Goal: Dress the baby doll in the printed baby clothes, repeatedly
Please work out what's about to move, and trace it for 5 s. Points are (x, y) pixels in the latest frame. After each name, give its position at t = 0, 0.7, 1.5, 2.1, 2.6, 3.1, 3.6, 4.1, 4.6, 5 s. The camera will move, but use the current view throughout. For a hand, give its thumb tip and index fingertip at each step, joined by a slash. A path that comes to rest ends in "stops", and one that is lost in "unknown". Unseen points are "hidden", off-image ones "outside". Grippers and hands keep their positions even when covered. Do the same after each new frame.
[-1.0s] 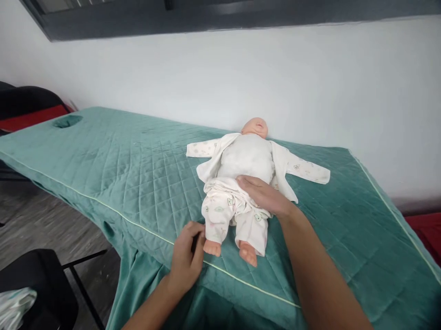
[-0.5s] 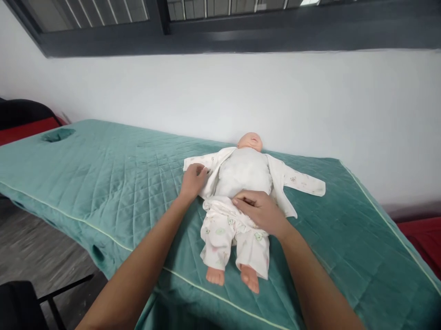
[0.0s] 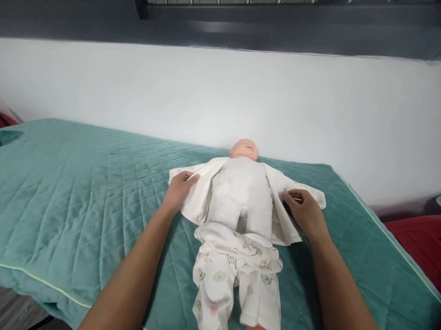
white baby jacket: (280, 193) (287, 202) (285, 198) stops
printed baby pants: (237, 268) (237, 268) (235, 270) (235, 263) (235, 255) (238, 251) (237, 256) (237, 256) (242, 243) (245, 238)
left hand: (198, 175)/(197, 179) (188, 179)/(187, 179) (222, 249)/(219, 241) (226, 216)/(218, 214) (222, 210)/(213, 211) (216, 205)/(207, 207) (239, 219)/(239, 209) (242, 212)/(240, 215) (216, 187)/(214, 189) (219, 187)/(217, 190)
right hand: (283, 193)/(286, 194) (305, 195)/(305, 195) (231, 250)/(242, 250) (246, 237)/(244, 233) (267, 216)/(259, 203) (276, 213)/(272, 195) (255, 209)/(259, 207) (252, 210)/(257, 210) (272, 199)/(277, 199) (278, 201)/(287, 193)

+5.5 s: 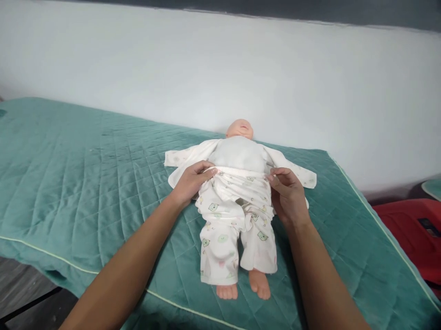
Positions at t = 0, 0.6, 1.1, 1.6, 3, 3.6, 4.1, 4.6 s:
left hand: (219, 169)/(216, 171) (214, 194)/(217, 190) (214, 195)/(216, 192) (221, 185)/(217, 181) (210, 177)/(213, 174) (212, 172)/(208, 167) (214, 172)/(212, 172) (212, 181)/(215, 178)
right hand: (268, 176)/(276, 174) (261, 204)/(256, 196) (264, 202)/(257, 199) (256, 191)/(262, 187) (262, 182)/(267, 181) (261, 182)/(261, 179) (259, 180)/(256, 179) (259, 182)/(254, 178)

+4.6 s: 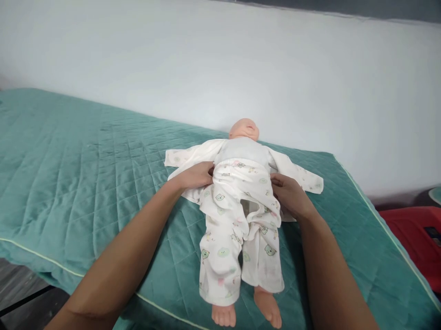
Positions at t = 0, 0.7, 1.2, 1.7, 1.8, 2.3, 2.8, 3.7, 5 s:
left hand: (215, 182)/(217, 180) (209, 180)/(213, 180) (214, 181)/(220, 183) (218, 179)/(226, 176) (218, 179)/(222, 178) (215, 176)/(218, 180) (212, 160)/(215, 158) (230, 166)/(222, 167) (228, 148)/(225, 154)
right hand: (264, 185)/(259, 181) (265, 185)/(267, 182) (261, 186)/(261, 183) (263, 181)/(258, 171) (262, 181)/(257, 171) (264, 181)/(260, 176) (275, 166)/(274, 167) (250, 165)/(261, 175) (261, 160)/(261, 167)

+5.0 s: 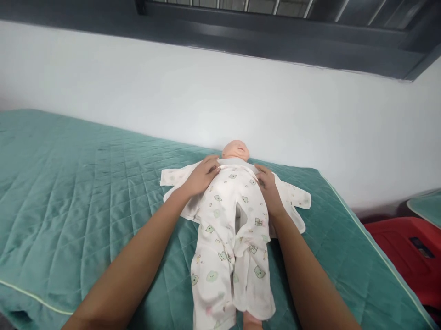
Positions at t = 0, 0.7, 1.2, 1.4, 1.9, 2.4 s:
left hand: (221, 167)/(219, 173) (222, 160)/(220, 163) (224, 161)/(229, 158) (221, 165)/(231, 159) (216, 171)/(226, 162) (213, 186)/(217, 171)
right hand: (251, 178)/(252, 184) (254, 167)/(255, 173) (249, 174)/(242, 163) (249, 173)/(243, 163) (253, 180)/(247, 168) (260, 188)/(257, 184)

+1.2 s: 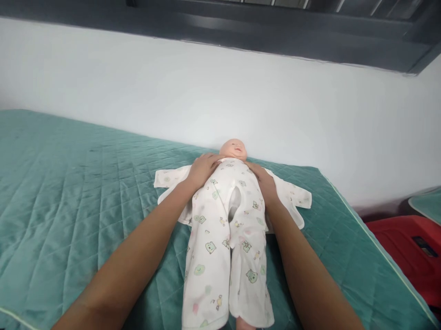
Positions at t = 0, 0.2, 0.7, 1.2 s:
left hand: (221, 161)/(226, 158) (218, 165)/(229, 159) (213, 171)/(223, 162) (210, 187)/(214, 171)
right hand: (247, 174)/(240, 163) (247, 173)/(240, 163) (251, 180)/(245, 168) (259, 188)/(256, 184)

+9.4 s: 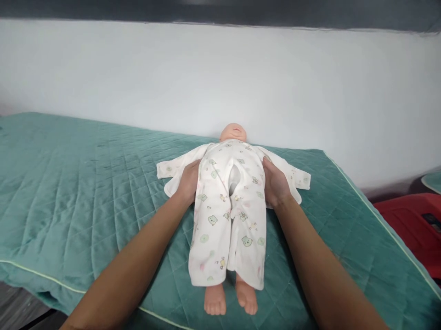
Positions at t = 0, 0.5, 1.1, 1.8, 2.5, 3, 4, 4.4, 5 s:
baby doll: (232, 160) (231, 165) (232, 170) (232, 170) (232, 170) (232, 170) (232, 170) (232, 170) (231, 166)
printed baby pants: (229, 207) (230, 205) (230, 216) (231, 239) (233, 226) (235, 235) (231, 229) (226, 234) (231, 216)
left hand: (209, 165)/(213, 167) (198, 168)/(202, 166) (199, 281)/(207, 271) (193, 327)/(202, 320) (245, 290)/(248, 292) (241, 327)/(252, 318) (194, 319)/(206, 313) (177, 300)/(186, 291) (215, 206)/(220, 194)
right hand: (262, 155)/(246, 154) (258, 176)/(256, 163) (230, 282)/(219, 274) (239, 323)/(226, 322) (274, 316)/(267, 322) (276, 328)/outside (227, 313)/(217, 312) outside (249, 209)/(238, 197)

